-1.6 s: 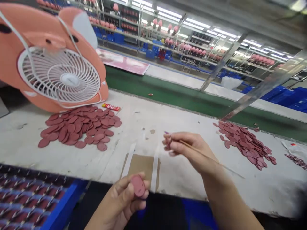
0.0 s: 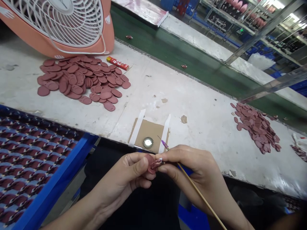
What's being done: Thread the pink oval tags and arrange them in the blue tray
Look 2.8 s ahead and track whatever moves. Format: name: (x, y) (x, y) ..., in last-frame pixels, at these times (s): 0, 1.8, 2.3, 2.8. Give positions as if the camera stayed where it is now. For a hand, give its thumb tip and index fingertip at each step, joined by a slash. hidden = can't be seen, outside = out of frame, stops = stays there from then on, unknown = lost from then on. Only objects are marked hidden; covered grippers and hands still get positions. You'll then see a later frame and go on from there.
pink oval tag: (150, 164) (148, 211) (148, 205) (144, 191)
small pink figurine: (157, 163) (154, 220) (154, 215) (154, 206)
left hand: (151, 157)/(156, 165) outside/(165, 216) (158, 224)/(160, 206) (152, 209)/(158, 182)

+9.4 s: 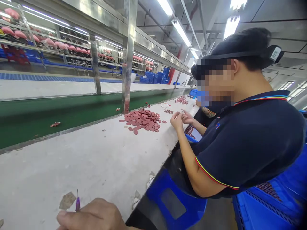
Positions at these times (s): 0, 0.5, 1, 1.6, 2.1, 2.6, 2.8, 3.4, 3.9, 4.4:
wooden stick with purple needle tip: hidden (103, 229) outside outside outside hidden hidden outside hidden hidden

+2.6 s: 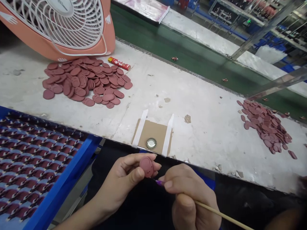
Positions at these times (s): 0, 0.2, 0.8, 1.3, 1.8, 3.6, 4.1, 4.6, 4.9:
wooden stick with purple needle tip: (209, 208) (209, 207) (225, 179) (220, 179) (217, 189) hidden (222, 82) (248, 122) (242, 208)
pink oval tag: (146, 167) (147, 169) (137, 160) (138, 159) (141, 162) hidden hidden (147, 151) (150, 174)
small pink figurine: (175, 59) (175, 59) (175, 59) (175, 59) (175, 59) (175, 59) (196, 80) (216, 100) hidden
left hand: (147, 167)/(153, 158) (148, 169)/(154, 158) (137, 159)/(142, 151) (138, 158)/(143, 150) (142, 160)/(146, 153) unknown
right hand: (185, 198)/(167, 190) (181, 192)/(166, 187) (176, 157)/(165, 157) (176, 162)/(164, 162) (168, 172)/(156, 172) (241, 54)/(239, 59) (220, 73)/(223, 73) (205, 98)/(196, 100) (178, 178)/(179, 168)

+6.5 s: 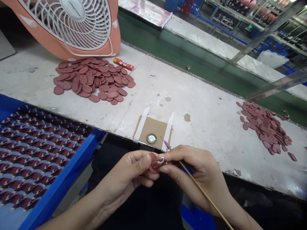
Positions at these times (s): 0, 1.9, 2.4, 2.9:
wooden stick with purple needle tip: (198, 187) hidden hidden (181, 179)
pink oval tag: (153, 163) hidden (150, 190) (146, 188)
small pink figurine: (159, 162) hidden (155, 204) (155, 203)

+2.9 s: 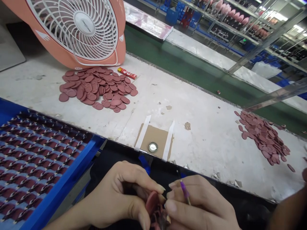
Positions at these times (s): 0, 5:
wooden stick with purple needle tip: (186, 194) (187, 154)
left hand: (157, 226)/(166, 193) (58, 121)/(64, 114)
right hand: (173, 210)/(165, 204) (177, 140)/(179, 142)

